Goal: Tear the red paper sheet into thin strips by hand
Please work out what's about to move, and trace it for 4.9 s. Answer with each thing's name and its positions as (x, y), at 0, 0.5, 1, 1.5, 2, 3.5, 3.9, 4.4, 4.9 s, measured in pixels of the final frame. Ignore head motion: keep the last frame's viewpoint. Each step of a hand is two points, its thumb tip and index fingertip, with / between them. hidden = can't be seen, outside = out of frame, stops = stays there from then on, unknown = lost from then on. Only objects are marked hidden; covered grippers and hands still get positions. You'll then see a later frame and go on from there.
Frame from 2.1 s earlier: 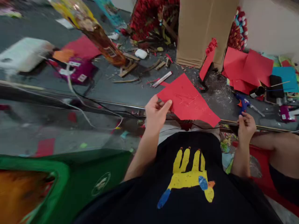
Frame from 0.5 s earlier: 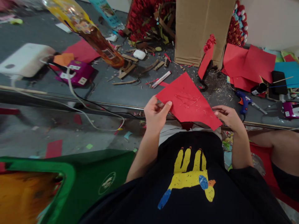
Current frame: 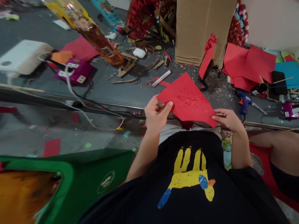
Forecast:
red paper sheet with glue marks: (188, 101) (186, 98) (181, 95) (180, 92) (178, 92) (176, 91) (180, 92) (202, 97) (205, 102)
left hand: (173, 101)/(168, 97) (170, 99)/(166, 95) (166, 99)/(163, 97) (165, 96)/(161, 95) (162, 96)/(158, 94) (162, 97)/(157, 95) (164, 91)/(153, 87) (205, 112)/(205, 112) (202, 112)/(202, 113)
right hand: (211, 117)/(208, 113) (216, 116)/(213, 111) (210, 106)/(208, 105) (209, 101)/(208, 101) (209, 107)/(207, 100) (211, 101)/(209, 107) (209, 105)/(206, 109) (207, 113)/(206, 112) (206, 117)/(201, 114)

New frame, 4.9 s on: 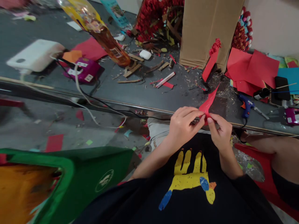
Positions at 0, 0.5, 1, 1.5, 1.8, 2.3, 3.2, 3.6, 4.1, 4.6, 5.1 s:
red paper sheet with glue marks: (207, 105) (208, 104) (208, 103) (207, 104) (206, 106) (209, 104) (210, 107) (214, 106) (212, 105) (211, 107) (213, 108)
left hand: (205, 115)/(204, 115) (203, 116)/(204, 116) (204, 114)/(205, 115) (203, 114)/(203, 115) (201, 112)/(200, 114) (206, 117)/(207, 114) (204, 113)/(203, 115) (205, 116)/(207, 116) (214, 118)/(210, 120) (214, 118)/(211, 122) (205, 114)/(202, 122)
right hand: (208, 119)/(203, 116) (206, 120)/(202, 118) (208, 118)/(203, 116) (207, 119)/(202, 117) (210, 118)/(205, 115) (210, 120)/(206, 117) (213, 119)/(209, 119) (222, 115)/(219, 117) (220, 117)/(218, 118) (212, 121)/(215, 120) (213, 122)/(217, 119)

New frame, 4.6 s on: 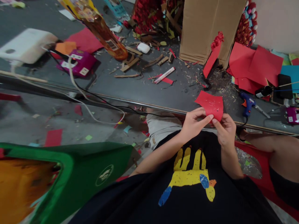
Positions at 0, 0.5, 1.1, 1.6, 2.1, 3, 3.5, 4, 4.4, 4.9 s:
red paper sheet with glue marks: (212, 105) (214, 105) (212, 106) (215, 107) (216, 108) (209, 109) (206, 110) (211, 104) (211, 107) (205, 106)
left hand: (214, 116)/(211, 120) (206, 112)/(202, 120) (206, 115)/(205, 120) (187, 101)/(186, 114) (208, 118)/(210, 116) (204, 112)/(202, 116) (206, 115)/(208, 115) (207, 118)/(205, 108) (205, 119)/(206, 116) (205, 118)/(207, 116)
right hand: (212, 119)/(215, 118) (213, 120)/(217, 117) (211, 121)/(215, 119) (213, 120)/(217, 118) (212, 118)/(221, 111) (206, 120)/(217, 114) (208, 121)/(208, 117) (211, 118)/(210, 116) (209, 120)/(206, 118) (209, 119)/(207, 118)

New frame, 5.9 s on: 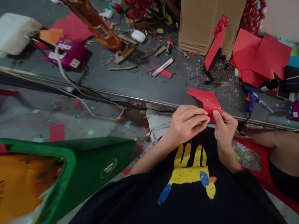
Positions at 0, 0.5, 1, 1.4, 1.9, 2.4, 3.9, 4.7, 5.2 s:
red paper sheet with glue marks: (208, 103) (212, 105) (211, 105) (210, 106) (211, 107) (211, 107) (214, 109) (222, 94) (206, 98)
left hand: (208, 118)/(207, 119) (208, 114)/(211, 112) (208, 115)/(209, 115) (207, 115)/(208, 116) (207, 114)/(209, 114) (207, 113)/(208, 113) (183, 108)/(183, 107) (126, 96)/(109, 89) (214, 121)/(208, 126)
right hand: (213, 112)/(209, 113) (212, 115)/(209, 113) (211, 116)/(206, 119) (211, 117)/(210, 128) (211, 116)/(205, 122) (212, 116)/(206, 123) (220, 112)/(217, 115) (241, 112)/(236, 109) (218, 122)/(215, 121)

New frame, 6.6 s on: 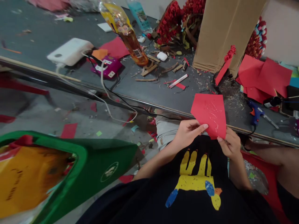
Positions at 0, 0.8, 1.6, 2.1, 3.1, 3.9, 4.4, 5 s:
red paper sheet with glue marks: (211, 113) (222, 113) (218, 110) (217, 111) (232, 92) (214, 109) (213, 108) (217, 111)
left hand: (209, 125)/(204, 132) (183, 110)/(183, 112) (216, 127)/(220, 125) (213, 122)/(213, 120) (222, 113)/(221, 109) (208, 121)/(209, 123) stops
right hand: (219, 138)/(214, 140) (226, 134)/(222, 134) (215, 127)/(211, 129) (216, 121)/(213, 123) (219, 115)/(218, 117) (211, 119)/(210, 121) (209, 121)/(208, 120) (210, 120)/(207, 121)

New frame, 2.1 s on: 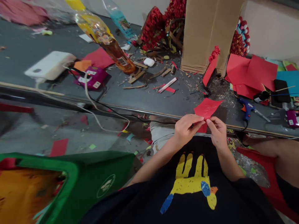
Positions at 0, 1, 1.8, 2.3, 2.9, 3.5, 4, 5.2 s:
red paper sheet with glue marks: (206, 110) (218, 90) (203, 109) (202, 108) (206, 111) (205, 118) (209, 118) (212, 114)
left hand: (203, 122)/(203, 120) (210, 112)/(208, 108) (197, 121)/(199, 124) (198, 122)/(200, 125) (198, 122)/(199, 122) (202, 118)/(204, 119) (206, 119)/(206, 120) (217, 117)/(217, 119)
right hand: (207, 120)/(205, 123) (208, 115)/(208, 117) (200, 120)/(200, 121) (199, 121)/(198, 120) (200, 121)/(197, 122) (204, 118)/(204, 123) (206, 119)/(207, 125) (212, 121)/(214, 125)

